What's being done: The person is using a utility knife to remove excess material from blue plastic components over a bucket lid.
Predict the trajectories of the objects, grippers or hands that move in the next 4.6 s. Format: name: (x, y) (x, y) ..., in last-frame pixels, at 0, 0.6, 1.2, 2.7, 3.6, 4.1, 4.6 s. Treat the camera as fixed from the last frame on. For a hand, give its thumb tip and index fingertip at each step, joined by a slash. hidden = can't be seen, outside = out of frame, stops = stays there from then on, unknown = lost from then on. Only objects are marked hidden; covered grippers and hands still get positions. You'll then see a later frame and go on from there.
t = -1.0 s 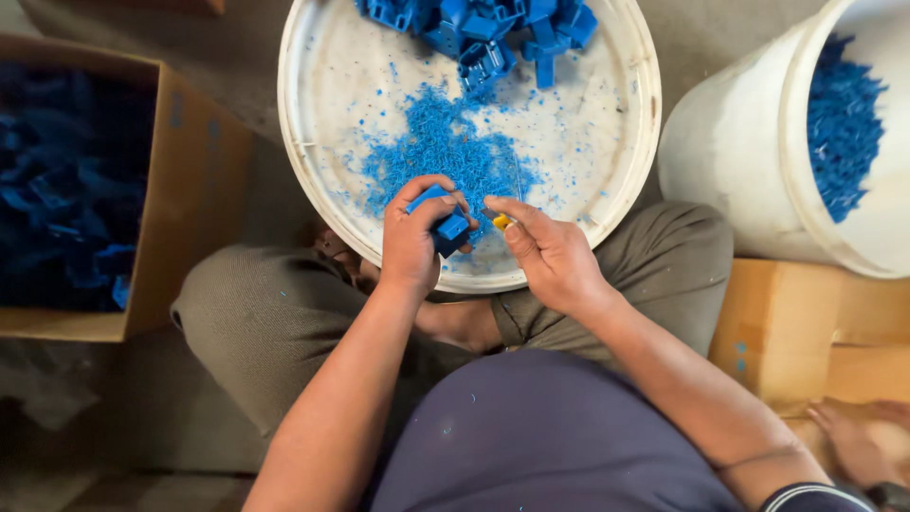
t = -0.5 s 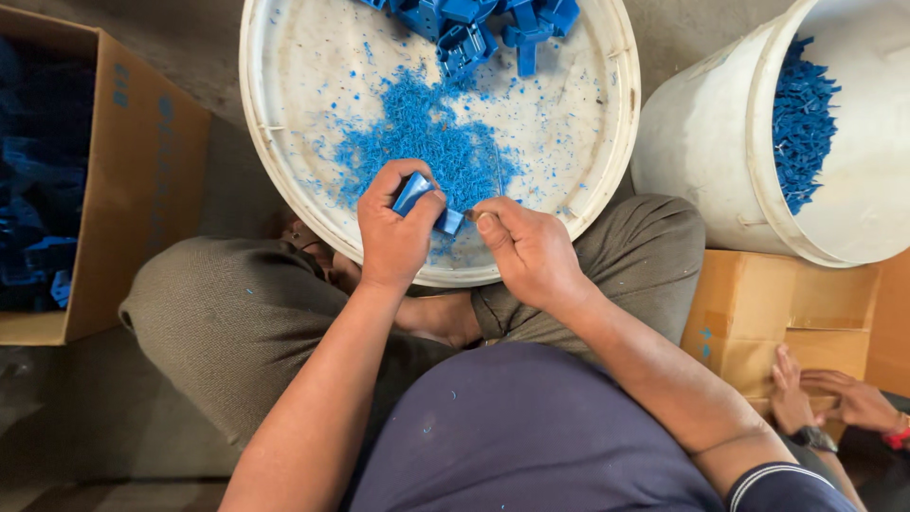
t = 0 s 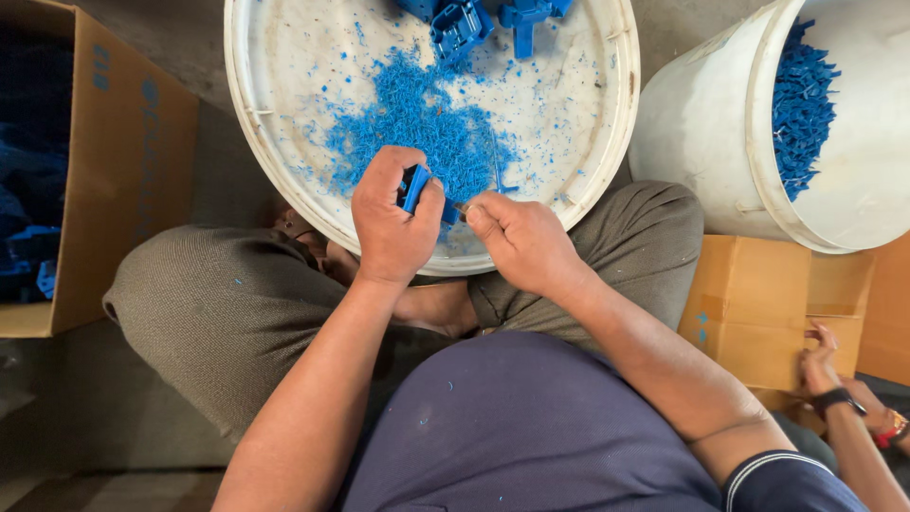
yellow utility knife: (464, 209) (479, 204) (481, 219) (507, 181) (529, 187) (461, 210) (520, 214)
blue plastic component: (425, 195) (426, 210) (440, 237) (325, 166) hidden hidden hidden
left hand: (430, 181)/(423, 164) (424, 177)/(418, 170) (445, 192)/(446, 197) (325, 135)/(304, 110) (220, 269)/(154, 235) unknown
right hand: (472, 215)/(473, 218) (474, 210)/(469, 193) (446, 238)/(473, 222) (478, 182)/(486, 178) (468, 214)/(448, 193) (467, 211)/(465, 190) (536, 200)/(538, 188)

